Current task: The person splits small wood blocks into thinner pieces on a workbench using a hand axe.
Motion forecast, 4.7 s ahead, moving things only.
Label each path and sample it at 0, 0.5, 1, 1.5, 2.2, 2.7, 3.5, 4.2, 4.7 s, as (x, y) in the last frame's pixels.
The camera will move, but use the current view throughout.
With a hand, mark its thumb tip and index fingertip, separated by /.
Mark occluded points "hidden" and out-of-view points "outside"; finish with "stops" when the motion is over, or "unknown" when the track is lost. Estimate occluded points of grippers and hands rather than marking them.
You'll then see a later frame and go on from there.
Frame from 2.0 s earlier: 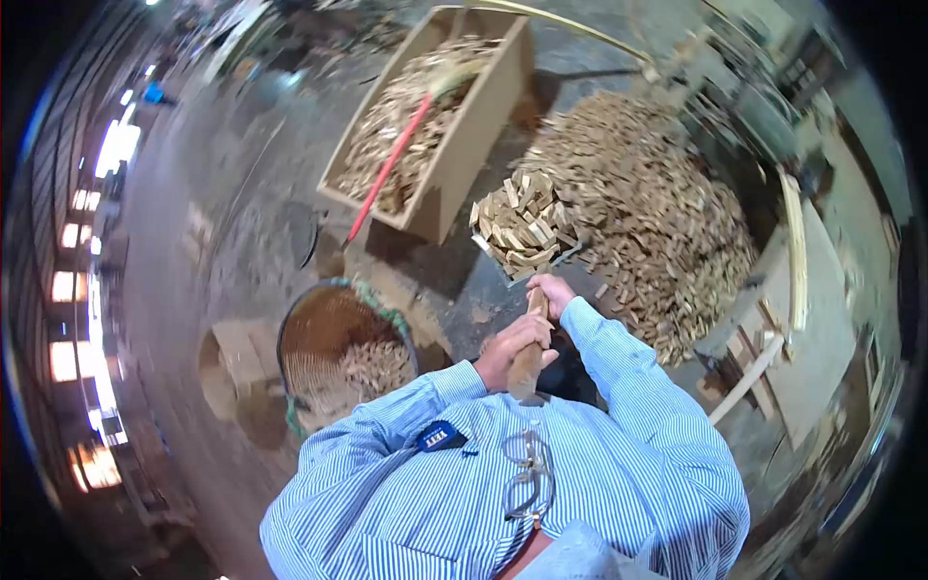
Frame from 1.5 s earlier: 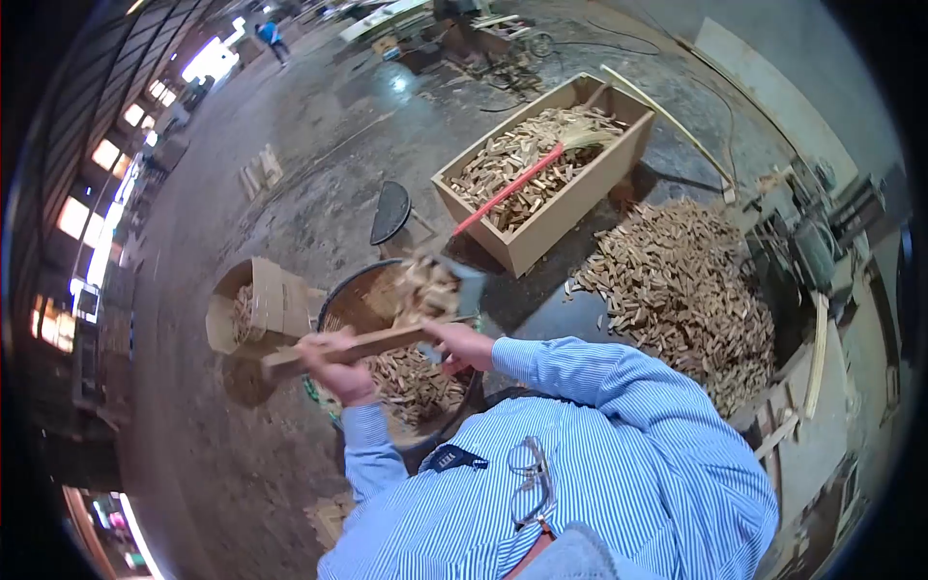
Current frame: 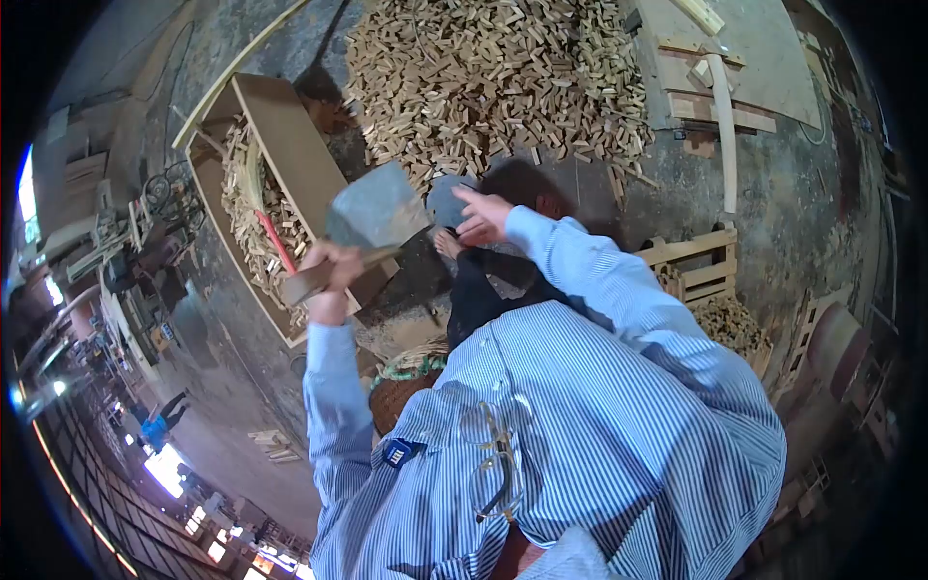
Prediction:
metal scoop shovel with wooden handle: (362, 239) (478, 202) (441, 121) (477, 155) (480, 188) (416, 347) (429, 440) (434, 452) (342, 437)
left hand: (352, 258)/(341, 265) (482, 205)/(473, 205) (446, 112)/(440, 112) (497, 194)/(499, 183) (545, 245)/(538, 226) (469, 403)/(446, 407) (450, 518)/(450, 505) (366, 496)/(377, 488) (267, 453)/(278, 453)
right hand: (458, 189)/(463, 214) (485, 226)/(478, 231) (452, 128)/(449, 133) (472, 157)/(474, 161) (478, 192)/(483, 195) (420, 311)/(425, 311) (399, 429)/(395, 401) (517, 304)/(535, 277) (546, 239)/(551, 244)

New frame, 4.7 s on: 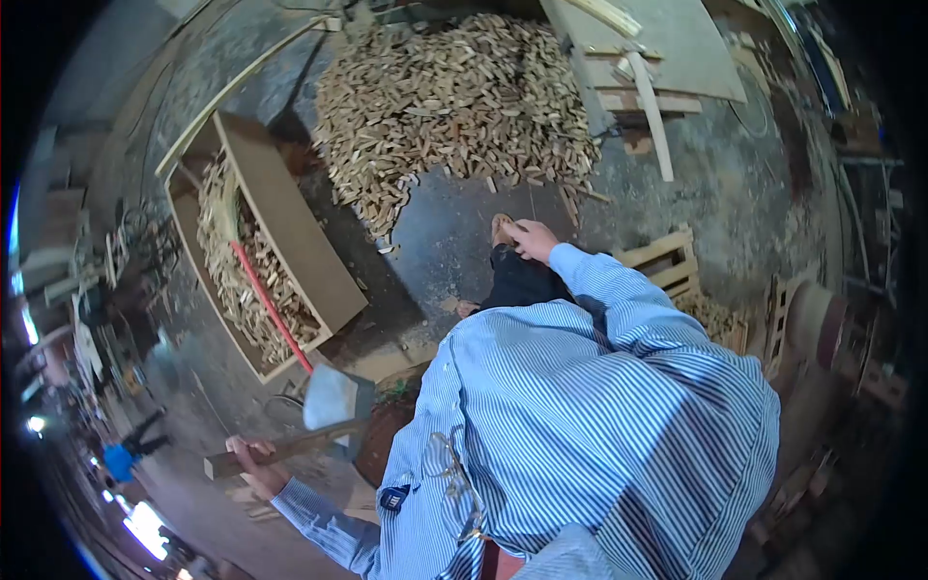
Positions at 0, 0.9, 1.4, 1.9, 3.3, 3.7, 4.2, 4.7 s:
metal scoop shovel with wooden handle: (316, 428) (494, 160) (500, 167) (499, 161) (474, 151) (396, 317) (398, 515) (426, 472)
left hand: (237, 441)/(248, 445) (510, 166)/(500, 160) (510, 159)/(503, 155) (509, 194)/(507, 188) (550, 194)/(538, 190) (469, 369)/(459, 382) outside/(443, 579) (383, 554)/(389, 548)
right hand: (504, 227)/(509, 236) (492, 187)/(488, 191) (501, 194)/(502, 198) (495, 167)/(496, 173) (457, 158)/(461, 163) (389, 287)/(393, 285) (380, 489)/(383, 469) (444, 258)/(462, 232)

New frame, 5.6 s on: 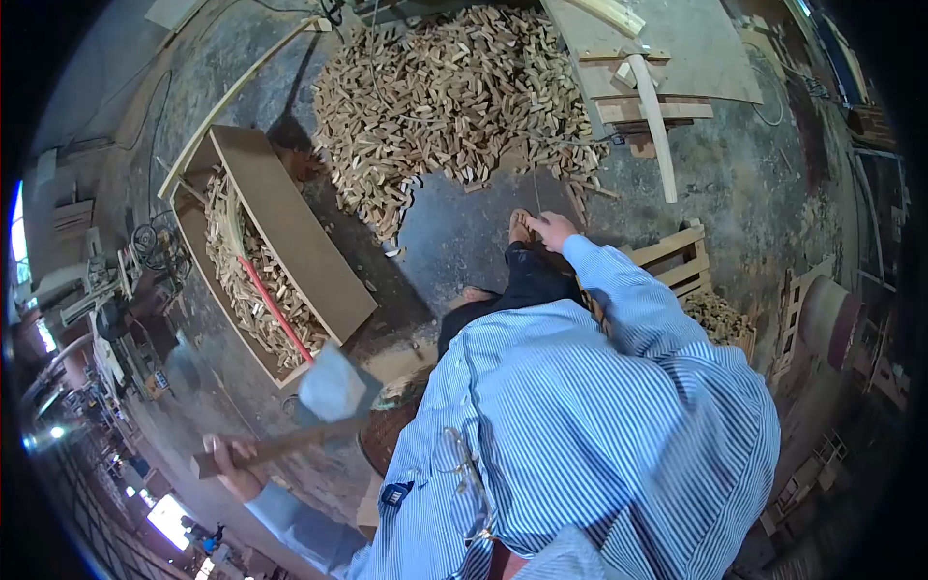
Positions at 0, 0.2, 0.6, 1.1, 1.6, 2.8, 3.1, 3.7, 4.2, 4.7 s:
metal scoop shovel with wooden handle: (316, 420) (316, 306) (450, 172) (477, 209) (457, 152) (464, 190) (444, 195) (407, 262) (378, 454) (433, 485)
left hand: (217, 438)/(225, 442) (254, 339)/(245, 342) (458, 194)/(448, 187) (483, 207)/(474, 204) (466, 157)/(459, 153) (509, 252)/(514, 238) (499, 248)/(498, 234) (455, 299)/(440, 307) (398, 501)/(396, 507) (417, 557)/(428, 552)
right hand: (527, 219)/(536, 223) (482, 205)/(487, 214) (444, 195)/(435, 205) (479, 237)/(479, 240) (451, 150)/(453, 154) (468, 209)/(472, 210) (446, 211)/(452, 215) (407, 258)/(412, 259) (374, 421)/(379, 417) (389, 455)/(377, 433)

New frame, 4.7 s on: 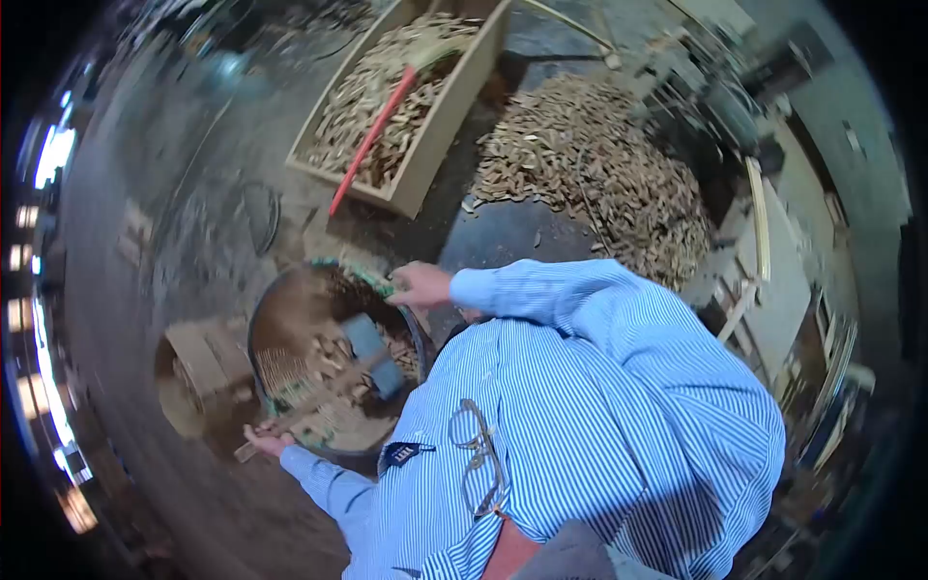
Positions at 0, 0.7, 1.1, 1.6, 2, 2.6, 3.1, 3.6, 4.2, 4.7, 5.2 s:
metal scoop shovel with wooden handle: (345, 377) (303, 345) (436, 228) (581, 145) (644, 183) (655, 262) (612, 303) (595, 336) (617, 331) (641, 350) (642, 359)
light grey cable: (586, 192) (586, 192) (586, 192) (586, 192) (586, 192) (586, 192) (589, 198) (598, 196) (622, 139) (682, 91) (722, 76)
black cable: hidden hidden hidden hidden hidden hidden (682, 263) (682, 263) (651, 159) (733, 121) (756, 131)
left hand: (242, 425)/(258, 431) (261, 276)/(264, 291) (394, 118)/(381, 121) (574, 126)/(566, 113) (638, 199)/(637, 190) (610, 185)/(604, 187) (593, 199)/(589, 201) (605, 195)/(604, 197) (628, 140)/(628, 142) (696, 89)/(695, 92) (732, 76)/(732, 81)
right hand: (395, 301)/(398, 276) (601, 307)/(612, 312) (616, 269)/(621, 275) (606, 264)/(601, 277) (614, 226)/(634, 219) (646, 266)/(649, 266) (622, 316)/(625, 317) (611, 350)/(611, 354) (633, 349)/(630, 352) (652, 360)/(651, 362) (649, 372)/(649, 373)

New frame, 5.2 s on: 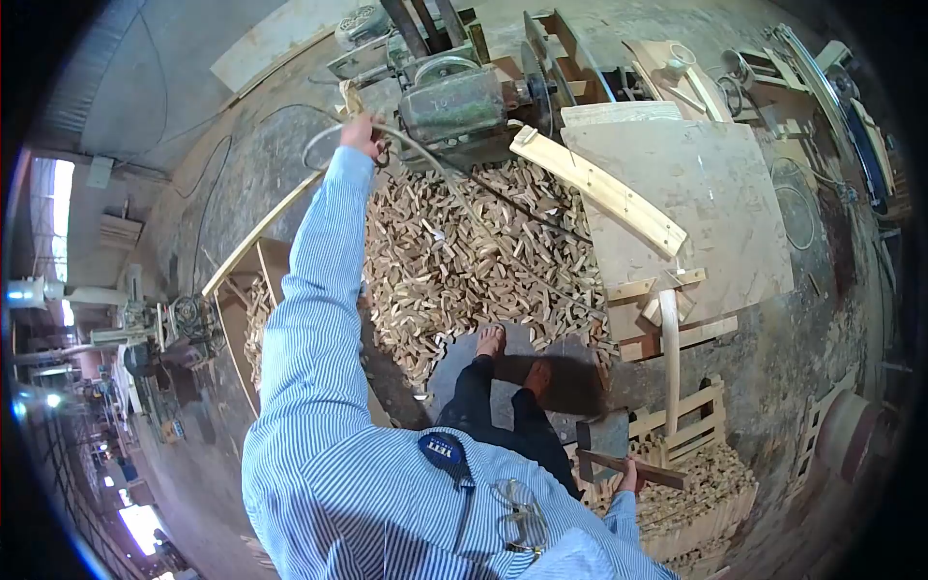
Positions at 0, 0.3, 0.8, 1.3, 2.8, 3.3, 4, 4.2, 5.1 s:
metal scoop shovel with wooden handle: (612, 454) (592, 464) (561, 462) (575, 452) (559, 456) (562, 447) (560, 445) (561, 448) (547, 369)
light grey cable: (371, 125) (424, 52) (428, 89) (398, 35) (531, 17) (513, 50) (519, 48) (512, 17) (566, 262)
black cable: (442, 159) (468, 77) (456, 86) (490, 111) stops
left hand: (373, 113)/(380, 117) (431, 44)/(438, 53) (434, 78)/(425, 92) (389, 17)/(394, 25) (543, 5)/(544, 12) (516, 37)/(513, 46) (504, 34)/(511, 40) (490, 15)/(494, 11) (537, 415)/(548, 363)
right hand: (627, 460)/(630, 456) (610, 471)/(615, 470) (590, 476)/(591, 475) (601, 460)/(602, 462) (583, 466)/(580, 471) (581, 462)/(581, 461) (570, 461)/(576, 458) (566, 462)/(572, 460) (531, 390)/(536, 382)

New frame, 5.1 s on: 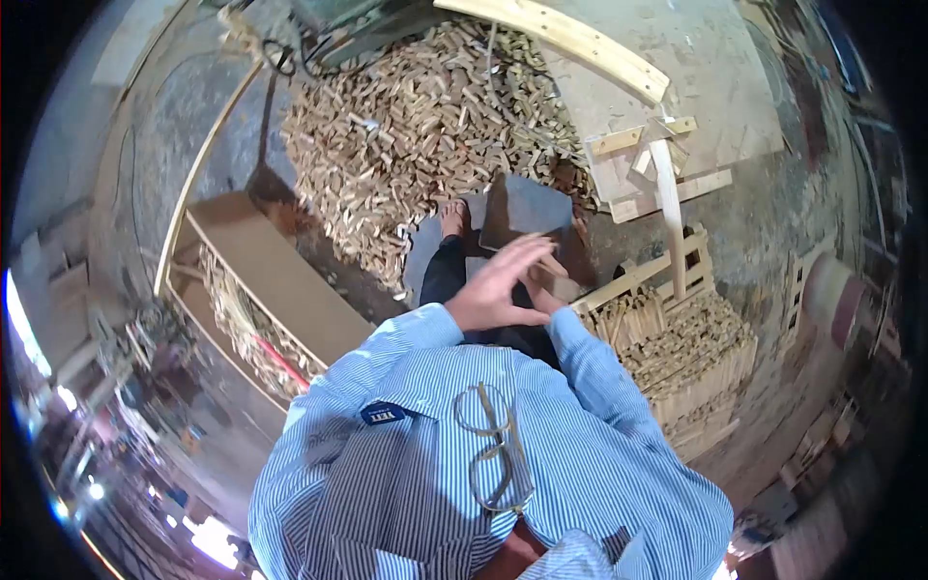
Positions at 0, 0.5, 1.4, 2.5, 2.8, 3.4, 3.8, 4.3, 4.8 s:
metal scoop shovel with wooden handle: (534, 244) (473, 256) (492, 182) (501, 228) (485, 255) (436, 432) (442, 537) (465, 490) (468, 508)
left hand: (544, 308)/(543, 243) (491, 265)/(481, 268) (504, 187)/(497, 182) (534, 302)/(536, 293) (543, 334)/(541, 321) (500, 492)/(490, 497) (470, 579)/(465, 578) (486, 553)/(488, 546) (421, 552)/(430, 547)
right hand: (521, 270)/(525, 260) (493, 274)/(484, 282) (510, 193)/(506, 198) (498, 238)/(501, 239) (480, 257)/(485, 260) (427, 384)/(431, 382) (421, 502)/(424, 497) (427, 479)/(418, 454) (545, 342)/(566, 321)

